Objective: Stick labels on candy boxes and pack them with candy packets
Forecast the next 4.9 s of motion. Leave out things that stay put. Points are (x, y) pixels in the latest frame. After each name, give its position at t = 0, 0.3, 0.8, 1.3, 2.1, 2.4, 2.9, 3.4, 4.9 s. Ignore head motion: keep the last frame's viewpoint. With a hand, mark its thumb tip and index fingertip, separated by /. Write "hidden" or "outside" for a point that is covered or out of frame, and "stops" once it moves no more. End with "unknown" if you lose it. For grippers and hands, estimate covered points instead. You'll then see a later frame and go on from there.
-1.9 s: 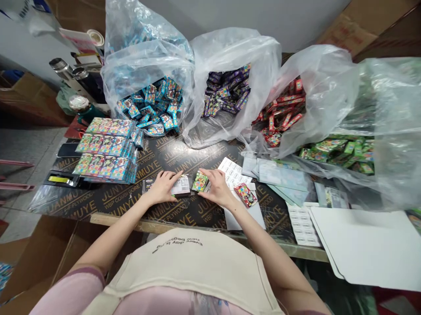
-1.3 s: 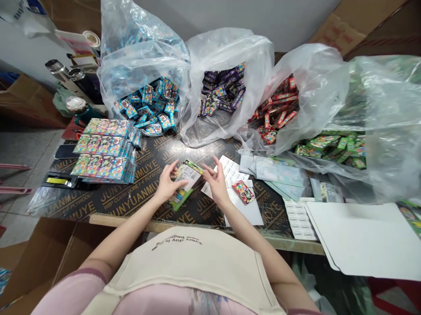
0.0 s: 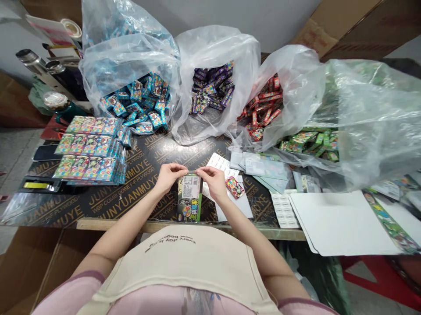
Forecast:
clear printed packaging sleeve: (190, 198) (190, 199) (191, 198) (191, 198) (190, 201) (190, 201) (182, 195) (178, 194) (182, 199)
white sticker label sheet: (218, 170) (218, 170) (218, 170) (218, 170) (218, 170) (218, 170) (214, 177) (214, 177) (215, 173)
left hand: (189, 172)/(187, 170) (190, 176)/(188, 177) (190, 178)/(194, 180) (189, 177)/(194, 178) (188, 179)/(188, 182) (190, 179)/(186, 182) (177, 174)/(179, 171) (181, 213)/(191, 199) (182, 178)/(178, 177)
right hand: (197, 171)/(198, 171) (197, 173)/(198, 174) (223, 172)/(220, 170) (215, 180)/(214, 182) (190, 176)/(196, 175) (188, 176)/(194, 176) (216, 167)/(216, 163) (218, 180)/(217, 181) (208, 174)/(212, 171)

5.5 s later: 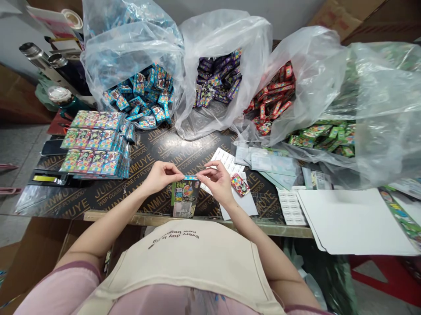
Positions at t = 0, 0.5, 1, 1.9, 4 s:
clear printed packaging sleeve: (185, 197) (185, 197) (183, 198) (181, 198) (104, 192)
left hand: (185, 178)/(183, 180) (185, 182)/(191, 180) (185, 181)/(183, 182) (184, 183)/(182, 175) (202, 165)/(218, 177)
right hand: (198, 175)/(207, 168) (201, 181)/(202, 176) (186, 176)/(191, 164) (185, 179)/(185, 175) (195, 186)/(190, 180)

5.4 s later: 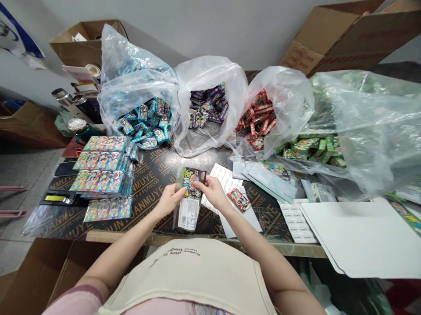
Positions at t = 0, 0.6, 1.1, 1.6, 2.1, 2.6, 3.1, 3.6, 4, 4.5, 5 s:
clear printed packaging sleeve: (191, 199) (190, 188) (192, 211) (191, 211) (190, 213) (191, 213) (173, 194) (166, 208) (164, 208) (161, 202) (160, 185)
blue candy box: hidden hidden hidden hidden hidden hidden hidden hidden (183, 163) (186, 166) (180, 171)
left hand: (187, 187)/(184, 195) (185, 191)/(186, 189) (182, 191)/(189, 190) (187, 193)/(186, 192) (187, 200)/(188, 201) (188, 196)/(187, 198) (156, 181)/(156, 181) (178, 220)/(179, 198) (177, 223)/(189, 198) (181, 208)/(180, 187) (181, 191)/(170, 159)
right hand: (192, 182)/(193, 180) (192, 201)/(193, 194) (198, 185)/(197, 184) (199, 194)/(197, 191) (201, 203)/(197, 197) (204, 197)/(199, 196) (180, 183)/(184, 166) (164, 138)/(160, 134) (189, 161)/(195, 167) (192, 171)/(180, 163) (189, 188)/(182, 170)

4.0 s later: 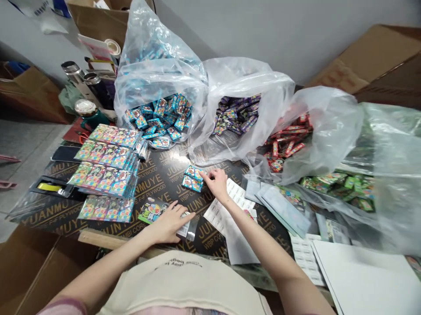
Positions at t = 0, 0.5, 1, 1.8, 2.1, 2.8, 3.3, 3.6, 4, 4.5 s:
clear printed packaging sleeve: (168, 219) (166, 212) (169, 196) (174, 207) (172, 207) (176, 215) (170, 200) (169, 210) (168, 208) (171, 206)
blue candy box: (192, 184) (191, 184) (200, 192) (203, 204) (203, 207) hidden hidden hidden hidden hidden
blue candy box: (195, 172) (198, 175) (185, 172) stops
purple candy box: hidden hidden hidden hidden hidden hidden (206, 155) (203, 178) (201, 183) (200, 200)
purple candy box: hidden hidden hidden hidden hidden hidden (210, 146) (209, 172) (204, 170) (204, 171)
left hand: (179, 238)/(197, 214) (187, 224)/(189, 199) (190, 205)/(185, 169) (191, 217)/(187, 177) (191, 221)/(189, 180) (192, 230)/(202, 205) (188, 207)/(192, 186) (187, 218)/(192, 196) (184, 217)/(187, 190) (188, 217)/(182, 179)
right hand: (202, 171)/(207, 179) (204, 183)/(191, 171) (201, 205)/(197, 184) (205, 218)/(199, 197) (205, 221)/(197, 198) (211, 134)/(230, 120) (210, 150)/(208, 144) (201, 184)/(207, 164) (197, 187)/(200, 165) (200, 215)/(204, 183)

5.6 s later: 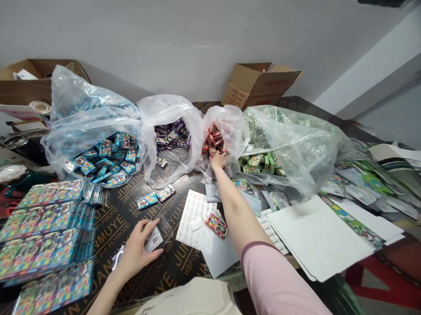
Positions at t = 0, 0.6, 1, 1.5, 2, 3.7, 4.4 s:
clear printed packaging sleeve: (143, 245) (135, 248) (120, 252) (123, 256) (138, 245) (145, 251) (135, 260)
red candy box: hidden (191, 185) (163, 245) (162, 227) (165, 234) hidden hidden
red candy box: hidden (204, 175) (205, 187) stops
green candy box: hidden hidden hidden hidden hidden (244, 183) (171, 233)
left hand: (156, 246)/(159, 220) (155, 246)/(156, 219) (158, 244)/(167, 231) (156, 232)/(151, 218) (149, 256)/(144, 215) (158, 254)/(163, 225) (164, 248)/(160, 235)
right hand: (210, 157)/(217, 153) (189, 183)/(183, 174) (167, 254)/(160, 248) (166, 238)/(159, 214) (168, 248)/(162, 218) (233, 183)/(232, 180) (175, 247)/(170, 221)

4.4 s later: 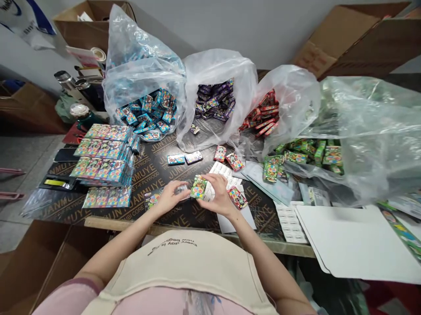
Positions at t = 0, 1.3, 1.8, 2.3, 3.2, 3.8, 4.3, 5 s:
clear printed packaging sleeve: (166, 196) (191, 205) (193, 205) stops
left hand: (191, 195)/(187, 186) (186, 181)/(188, 177) (191, 186)/(189, 184) (193, 190)/(194, 192) (191, 189)/(197, 190) (191, 188)/(191, 191) stops
right hand: (199, 198)/(200, 176) (203, 181)/(205, 172) (202, 184)/(201, 183) (207, 191)/(203, 189) (239, 187)/(237, 186) (243, 187)/(242, 189) (192, 184)/(197, 186) (190, 187)/(197, 187)

